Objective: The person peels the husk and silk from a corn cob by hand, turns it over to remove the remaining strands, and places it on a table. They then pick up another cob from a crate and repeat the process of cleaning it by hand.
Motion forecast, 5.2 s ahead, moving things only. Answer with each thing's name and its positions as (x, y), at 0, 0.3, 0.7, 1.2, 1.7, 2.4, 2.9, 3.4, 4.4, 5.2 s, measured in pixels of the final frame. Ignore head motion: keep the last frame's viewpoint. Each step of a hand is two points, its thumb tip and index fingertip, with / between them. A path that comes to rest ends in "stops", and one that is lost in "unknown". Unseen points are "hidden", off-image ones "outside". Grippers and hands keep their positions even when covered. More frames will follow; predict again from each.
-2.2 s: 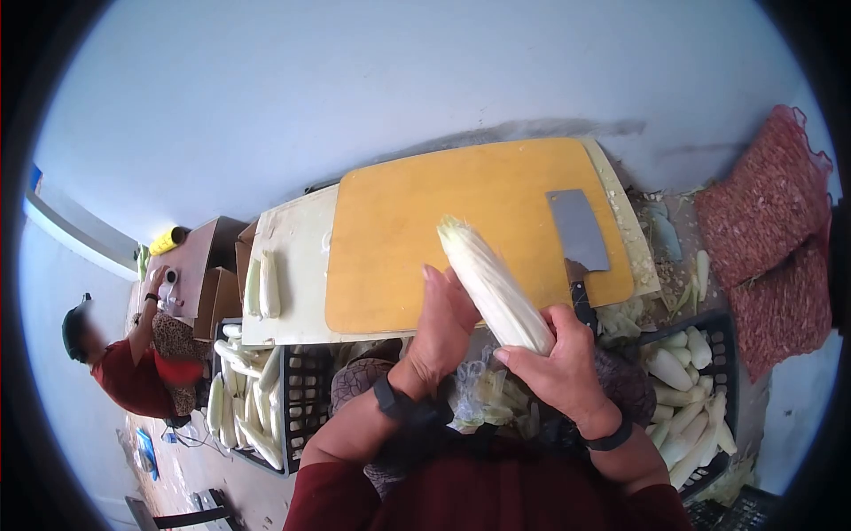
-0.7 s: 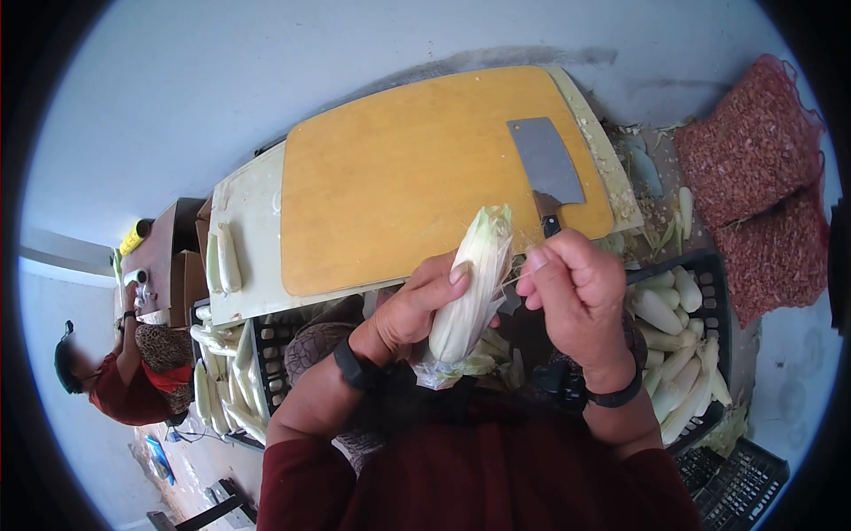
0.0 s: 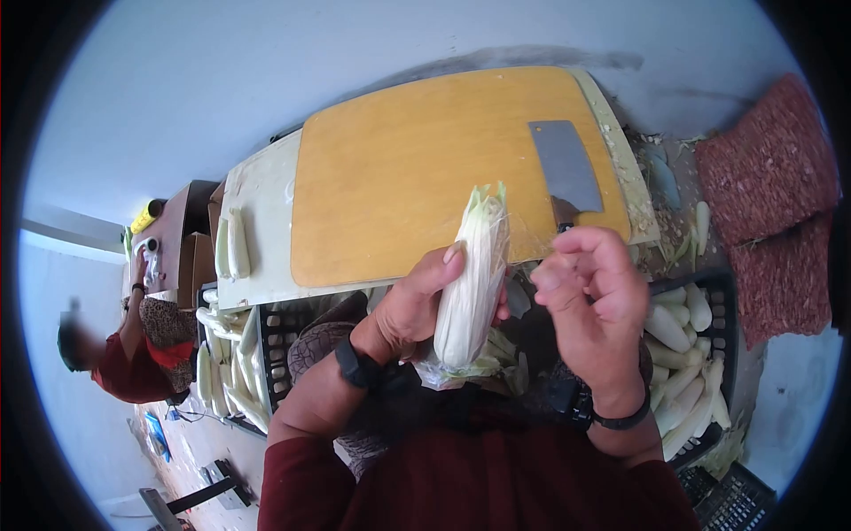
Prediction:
pale corn cob with husk: (472, 280) (470, 293) (444, 289) (448, 301) (459, 296) (465, 286) (473, 285) (480, 288) (470, 278) (480, 282)
left hand: (451, 244)/(503, 264) (453, 262)/(504, 274) (421, 258)/(477, 268) (429, 263)/(486, 279) (443, 258)/(496, 278) (462, 272)/(494, 265) (474, 279)/(496, 260) (478, 276)/(506, 264) (454, 254)/(497, 262) (480, 269)/(506, 254)
right hand: (533, 270)/(559, 249) (481, 301)/(516, 297) (503, 286)/(517, 305) (490, 286)/(489, 251) (493, 279)/(493, 265) (499, 277)/(508, 270) (521, 276)/(528, 272) (511, 262)/(527, 270) (542, 264)/(562, 230) (525, 279)/(530, 276)

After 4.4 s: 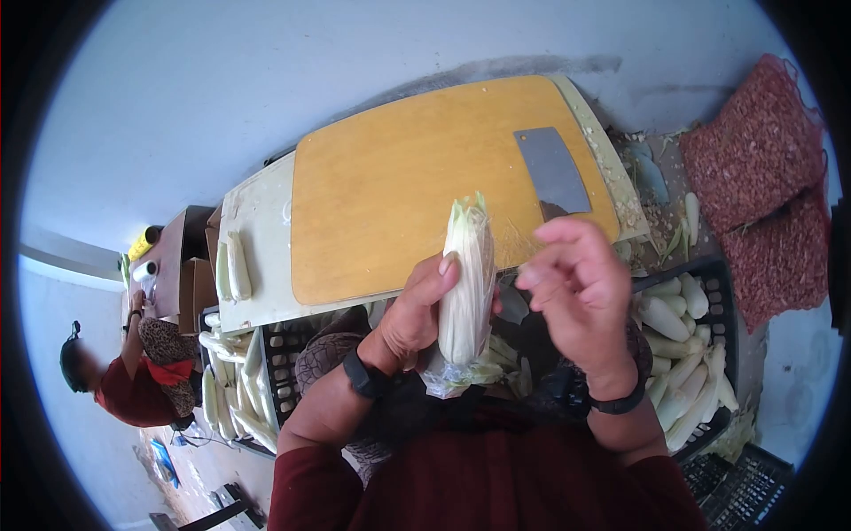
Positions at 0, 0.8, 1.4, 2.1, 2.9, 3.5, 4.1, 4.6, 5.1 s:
pale corn cob with husk: (467, 283) (476, 286) (458, 275) (461, 282) (422, 250) (416, 242) (453, 274) (464, 281) (492, 257)
left hand: (450, 261)/(491, 266) (475, 273)/(500, 258) (440, 252)/(484, 261) (435, 250)/(488, 261) (374, 210)/(436, 221) (368, 212)/(425, 214) (403, 222)/(445, 210) (342, 202)/(375, 216) (417, 226)/(464, 230)
right hand: (533, 263)/(549, 230) (518, 280)/(523, 276) (548, 263)/(549, 260) (489, 323)/(513, 329) (517, 311)/(517, 333) (454, 328)/(479, 256) (451, 328)/(468, 291) (495, 317)/(459, 308) (545, 265)/(477, 285)

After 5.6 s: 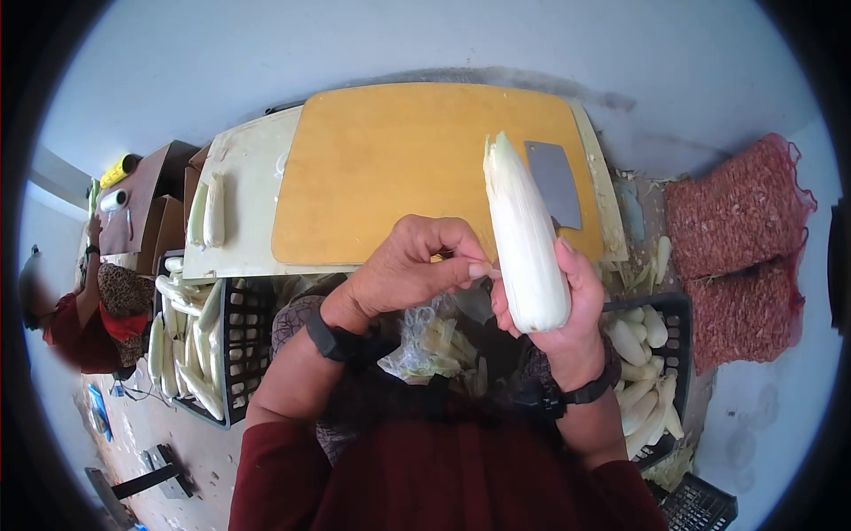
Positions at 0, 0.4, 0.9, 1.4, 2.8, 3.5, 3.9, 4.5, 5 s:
pale corn cob with husk: (524, 236) (529, 237) (575, 221) (548, 215) (458, 203) (487, 250) (506, 262) (497, 259) (476, 238)
left hand: (484, 273)/(483, 270) (472, 296)/(467, 303) (450, 370)/(436, 371) (467, 225)/(462, 211) (454, 224)/(487, 212) (496, 283)/(501, 244) (509, 305)/(511, 251) (499, 297)/(514, 240) (468, 246)/(509, 213)
right hand: (564, 239)/(501, 253) (556, 245)/(502, 251) (579, 229)/(549, 220) (525, 245)/(530, 242) (456, 336)/(483, 337) (530, 250)/(546, 234) (557, 240)/(558, 228) (581, 237)/(569, 250) (549, 249)/(540, 263)

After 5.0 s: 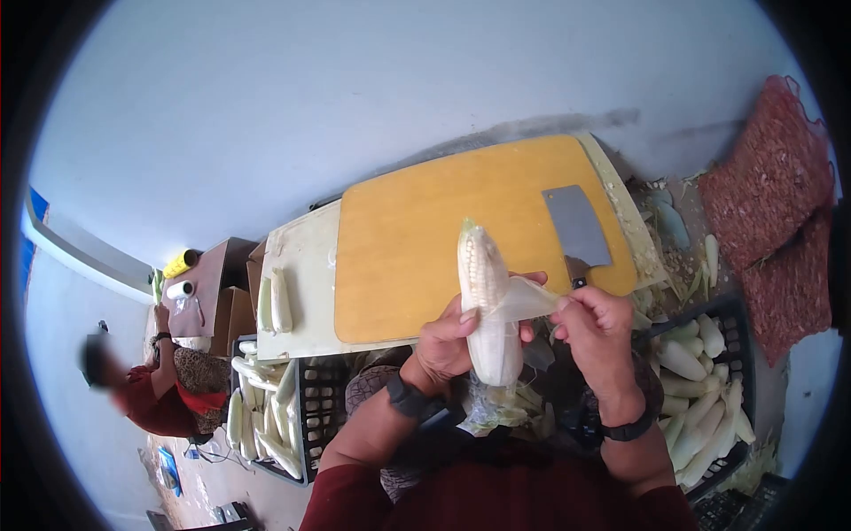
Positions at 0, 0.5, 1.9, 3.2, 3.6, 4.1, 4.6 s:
pale corn cob with husk: (488, 305) (494, 319) (499, 345) (511, 339) (521, 328) (525, 316) (522, 319)
left hand: (474, 317)/(520, 274) (467, 328)/(531, 301) (461, 317)/(522, 326) (497, 343)/(541, 330) (525, 347)/(540, 314) (532, 353)/(532, 307) (527, 352)/(520, 304)
right hand: (561, 299)/(556, 313) (556, 297)/(566, 292) (537, 333)/(547, 341) (588, 290)/(586, 289) (557, 302)/(560, 298) (564, 300)/(564, 299) (568, 300)/(571, 302)

